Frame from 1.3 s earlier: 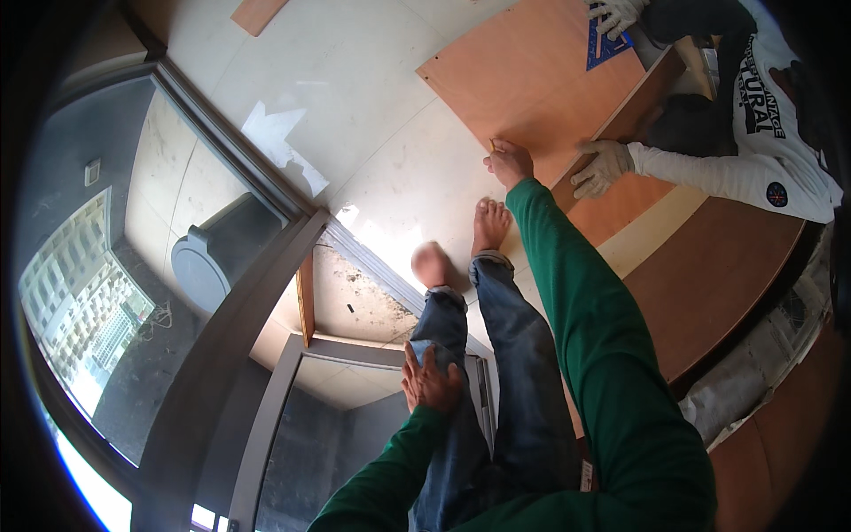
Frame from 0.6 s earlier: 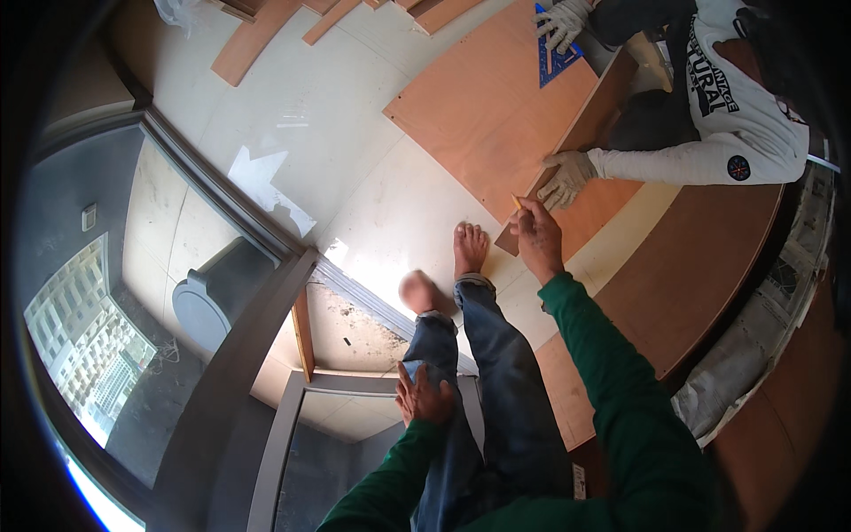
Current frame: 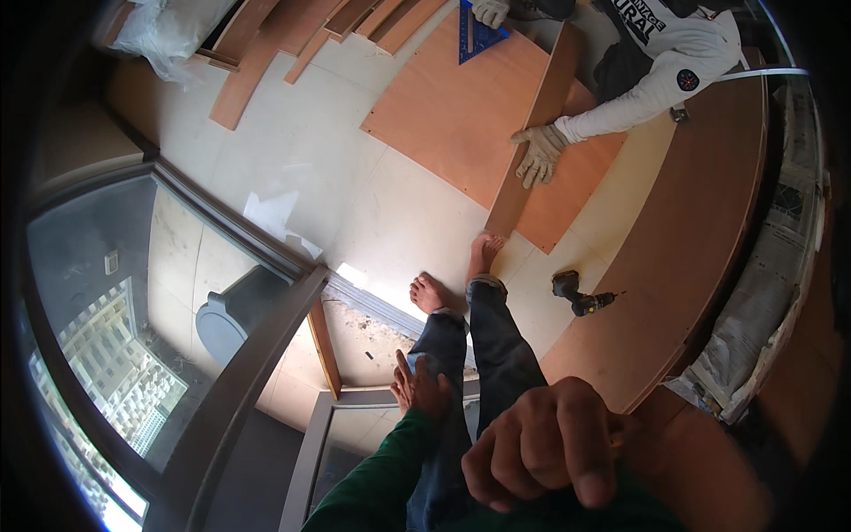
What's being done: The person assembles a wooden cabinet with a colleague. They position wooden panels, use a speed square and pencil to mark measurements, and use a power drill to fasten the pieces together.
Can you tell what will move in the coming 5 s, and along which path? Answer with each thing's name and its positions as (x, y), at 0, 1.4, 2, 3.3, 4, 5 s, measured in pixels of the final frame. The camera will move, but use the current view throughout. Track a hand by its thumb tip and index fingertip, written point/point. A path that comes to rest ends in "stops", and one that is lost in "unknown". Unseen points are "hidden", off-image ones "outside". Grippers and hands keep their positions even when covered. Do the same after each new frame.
yellow pencil: (617, 439) (529, 360) (546, 354) hidden hidden (534, 271)
left hand: (436, 380)/(416, 360) (460, 386)/(443, 368) unknown
right hand: (645, 433)/(573, 477) (517, 365)/(518, 353) (534, 359)/(545, 342) (537, 351)/(536, 347) (536, 349)/(535, 344) (530, 268)/(526, 272)

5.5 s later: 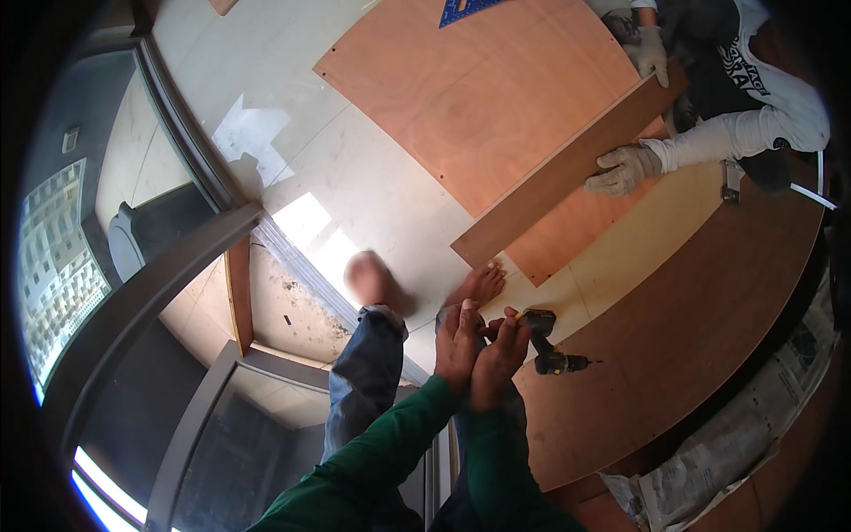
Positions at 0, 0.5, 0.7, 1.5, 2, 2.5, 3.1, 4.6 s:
yellow pencil: (516, 317) (519, 301) (536, 303) (563, 276) (649, 81) (648, 81) (655, 75) (648, 95)
long narrow wooden plank: (569, 166) (569, 166) (569, 166) (594, 143) (576, 144) (570, 147) (568, 156) (579, 157)
left hand: (465, 303)/(477, 309) (496, 291)/(494, 273) (512, 280)/(513, 256) (523, 242)/(527, 216) (526, 236)/(533, 206) (530, 240)/(539, 208) (536, 244)/(541, 209) (530, 252)/(538, 208)
right hand: (512, 318)/(502, 312) (515, 307)/(519, 302) (526, 311)/(533, 305) (569, 278)/(571, 270) (651, 82)/(651, 77) (651, 83)/(650, 77) (655, 81)/(655, 75) (649, 104)/(643, 98)

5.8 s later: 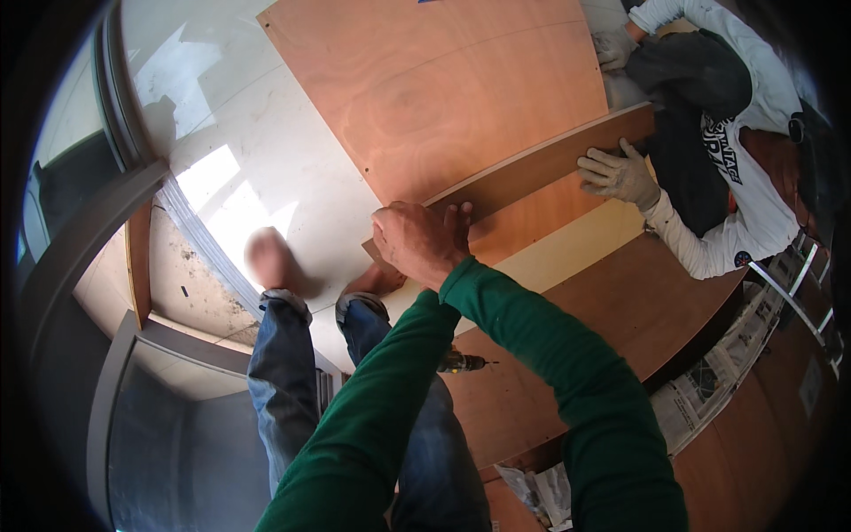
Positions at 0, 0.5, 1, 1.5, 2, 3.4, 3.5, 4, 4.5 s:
long narrow wooden plank: (519, 176) (514, 187) (514, 188) (510, 183) (479, 254) (479, 254) (479, 254) hidden hidden
left hand: (322, 243)/(307, 221) (453, 261)/(466, 220) (455, 260)/(465, 221) (445, 267)/(453, 237) (247, 374)/(235, 361) unknown
right hand: (389, 224)/(398, 223) (605, 120)/(607, 118) (549, 140)/(554, 144) (383, 241)/(388, 230) (433, 466)/(427, 468) (397, 471)/(412, 456) (395, 473)/(406, 462) (332, 478)/(340, 476) (380, 484)/(378, 478)

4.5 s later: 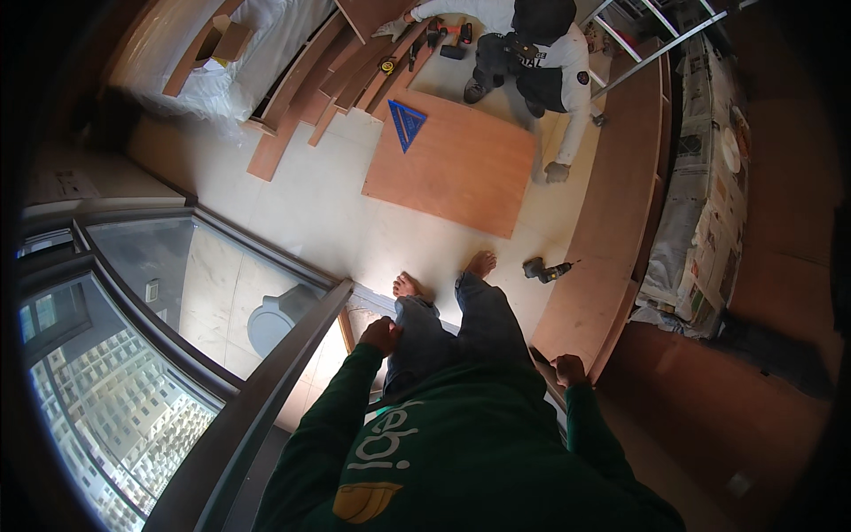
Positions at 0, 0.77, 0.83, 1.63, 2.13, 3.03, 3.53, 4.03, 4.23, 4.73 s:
left hand: (400, 328)/(392, 330) (455, 292)/(442, 283) (451, 293)/(438, 283) (447, 288)/(435, 275) (453, 291)/(441, 278) (454, 292)/(445, 281) (456, 295)/(448, 285) stops
right hand: (553, 363)/(552, 364) (480, 243)/(482, 220) (474, 242)/(477, 221) (475, 195)/(481, 181) (484, 147)/(492, 137) (488, 287)/(487, 280) (485, 291)/(486, 287) stops

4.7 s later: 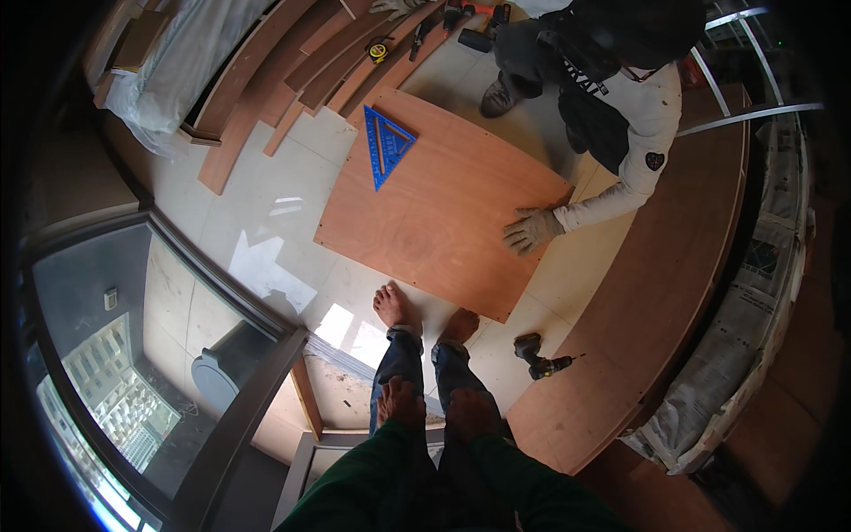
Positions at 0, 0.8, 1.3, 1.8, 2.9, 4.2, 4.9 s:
small cardboard box: (138, 41) (138, 41) (138, 41) (138, 41) (138, 41) (293, 211) (301, 221)
left hand: (418, 402)/(411, 390) (419, 402)/(414, 391) (420, 403)/(416, 392) (410, 341)/(405, 331) (180, 151)/(159, 139) (304, 231)/(300, 224) (302, 228)/(302, 221)
right hand: (453, 405)/(456, 399) (455, 403)/(457, 398) (457, 403)/(461, 399) (476, 390)/(479, 380) (449, 333)/(454, 334) (342, 298)/(345, 288) (328, 193)/(336, 182)

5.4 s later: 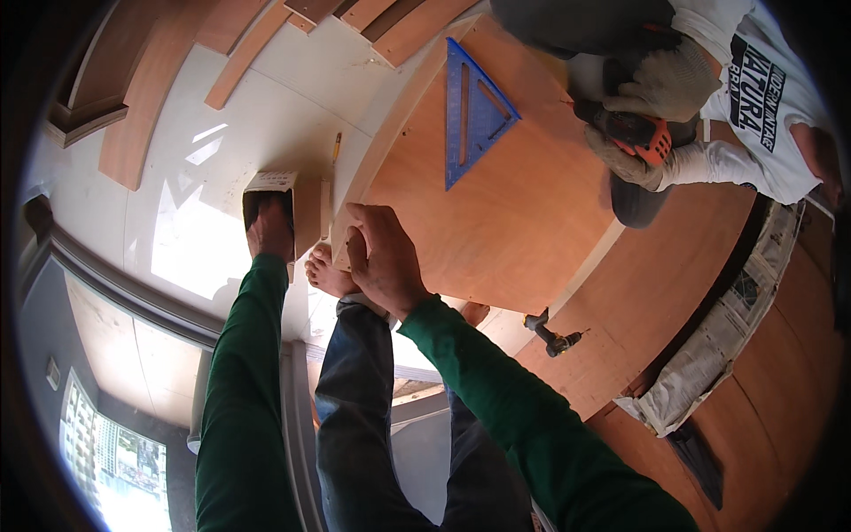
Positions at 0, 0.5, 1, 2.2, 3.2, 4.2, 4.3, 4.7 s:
small cardboard box: (279, 210) (282, 212) (282, 212) (276, 233) stops
black and yellow cordless drill: (549, 335) (549, 335) (549, 335) (549, 335) (556, 333) (673, 482) (675, 496) (664, 508)
left hand: (281, 214)/(278, 204) (283, 213)/(279, 210) (283, 222)/(273, 211) (535, 417)/(538, 412) (480, 442)/(482, 431) (659, 434)/(646, 432) (668, 449)/(657, 447) (621, 456)/(600, 443)
right hand: (354, 230)/(353, 206) (473, 376)/(473, 364) (485, 404)/(485, 395) (518, 407)/(516, 401) (536, 324)/(524, 329) (639, 479)/(671, 449) (636, 488)/(680, 459) (638, 485)/(649, 469)

